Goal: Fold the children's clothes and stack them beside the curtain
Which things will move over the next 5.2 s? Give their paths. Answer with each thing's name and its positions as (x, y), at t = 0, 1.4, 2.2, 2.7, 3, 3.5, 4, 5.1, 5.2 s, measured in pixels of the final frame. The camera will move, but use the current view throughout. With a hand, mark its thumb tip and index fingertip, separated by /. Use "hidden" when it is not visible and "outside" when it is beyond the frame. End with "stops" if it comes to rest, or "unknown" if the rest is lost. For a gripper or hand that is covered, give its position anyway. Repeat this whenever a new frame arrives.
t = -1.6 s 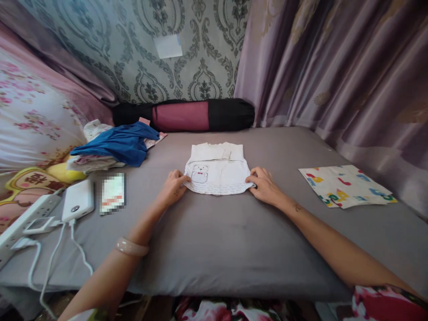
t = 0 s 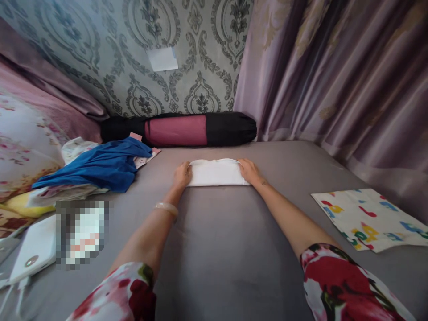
right hand: (240, 165)/(235, 162) (249, 183)/(248, 184) (252, 173)/(248, 171) (216, 174)/(214, 166) (220, 172)/(219, 164) (233, 171)/(233, 163) (237, 171)/(240, 163) (225, 169)/(227, 163) (224, 170)/(225, 164)

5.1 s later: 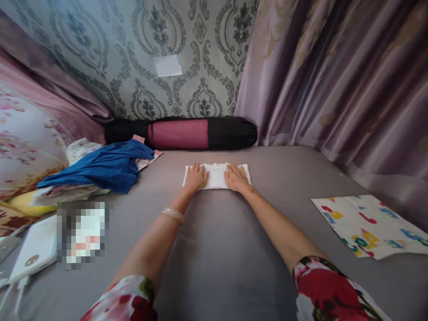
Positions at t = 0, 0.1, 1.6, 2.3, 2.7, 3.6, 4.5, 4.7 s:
left hand: (208, 173)/(204, 168) (209, 174)/(206, 169) (201, 179)/(200, 174) (185, 179)/(188, 176) (183, 180)/(186, 177) (179, 180)/(182, 174) (180, 176)/(184, 174) (185, 178)/(188, 172)
right hand: (226, 173)/(228, 166) (225, 173)/(226, 167) (216, 173)/(215, 167) (208, 173)/(209, 168) (201, 175)/(204, 167) (192, 175)/(196, 167) (184, 174)/(186, 167) (191, 171)/(193, 164)

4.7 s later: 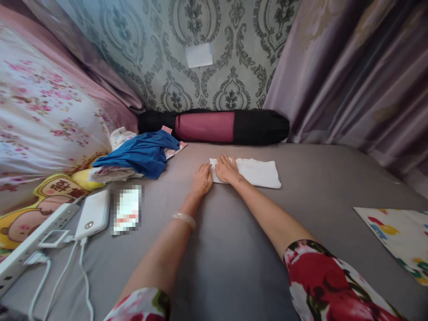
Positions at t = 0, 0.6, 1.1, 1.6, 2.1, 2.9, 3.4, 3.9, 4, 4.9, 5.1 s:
left hand: (210, 171)/(212, 166) (218, 175)/(218, 168) (218, 176)/(217, 168) (218, 176)/(217, 168) (218, 176)/(217, 168) (218, 177)/(217, 169) (218, 177)/(217, 169) (218, 175)/(219, 170) (220, 174)/(220, 171) (220, 164)/(222, 162) (220, 164)/(222, 161)
right hand: (216, 165)/(217, 158) (220, 169)/(220, 162) (232, 168)/(233, 162) (239, 166)/(239, 160) (245, 168)/(245, 163) (255, 170)/(256, 164) (258, 169)/(260, 163) (261, 171)/(265, 164) (261, 171)/(265, 164) (265, 167)/(263, 166) (265, 168)/(262, 166)

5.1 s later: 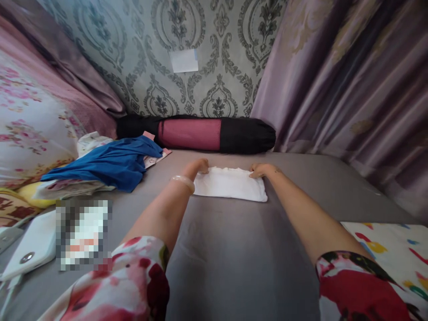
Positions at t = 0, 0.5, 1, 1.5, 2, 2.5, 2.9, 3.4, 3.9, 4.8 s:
white child's shirt with bear print: (230, 184) (228, 181) (233, 169) (226, 210) (225, 214) (224, 207) stops
left hand: (205, 173)/(207, 170) (203, 170)/(207, 168) (198, 163)/(203, 160) (185, 212)/(197, 210) (201, 212)/(205, 209) (222, 205)/(221, 191) (221, 204)/(218, 191) unknown
right hand: (252, 178)/(249, 175) (252, 174)/(251, 171) (264, 168)/(258, 164) (268, 218)/(256, 215) (250, 217)/(243, 212) (225, 206)/(225, 190) (226, 205)/(226, 190) (229, 204)/(231, 190) (238, 203)/(243, 191) (247, 203)/(251, 191)

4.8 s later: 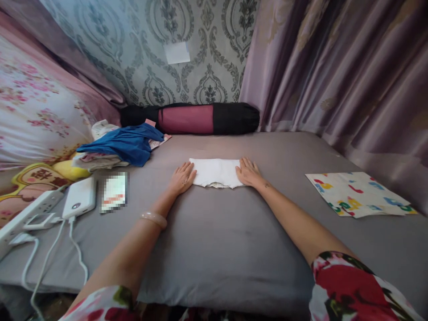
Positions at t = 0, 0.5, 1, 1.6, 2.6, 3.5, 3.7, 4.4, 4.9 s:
left hand: (195, 172)/(193, 165) (195, 172)/(195, 166) (195, 172)/(195, 166) (194, 173)/(194, 166) (189, 171)/(189, 163) (185, 168)/(185, 162) (185, 168)/(185, 161) (189, 169)/(190, 162) (196, 174)/(199, 167)
right hand: (237, 168)/(241, 160) (228, 166)/(231, 158) (226, 167)/(229, 159) unknown

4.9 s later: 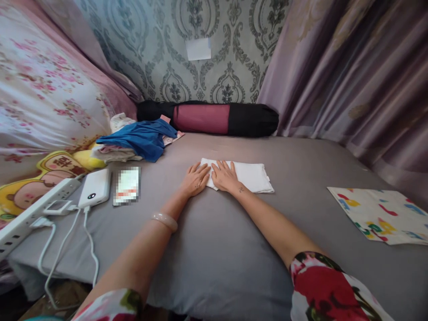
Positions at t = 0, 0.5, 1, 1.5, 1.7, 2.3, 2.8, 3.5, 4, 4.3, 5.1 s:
white child's shirt with bear print: (235, 176) (234, 176) (233, 176) (233, 176) (232, 176) (232, 176) (231, 176) (231, 176) (231, 176) (232, 175) (342, 190)
left hand: (208, 175)/(211, 168) (213, 179)/(211, 169) (213, 180)/(211, 169) (214, 180)/(211, 168) (213, 180)/(211, 169) (213, 180)/(210, 168) (212, 178)/(210, 168) (205, 169)/(199, 172) (206, 168)/(199, 169) (209, 166)/(204, 166) (310, 175)/(302, 174)
right hand: (213, 172)/(212, 164) (225, 169)/(227, 162) (227, 171)/(229, 162) (238, 171)/(242, 163) (238, 171)/(241, 163) (249, 172)/(253, 165) (255, 170)/(256, 163) (262, 173)/(266, 176) (259, 173)/(263, 173) (263, 176)/(264, 176) unknown

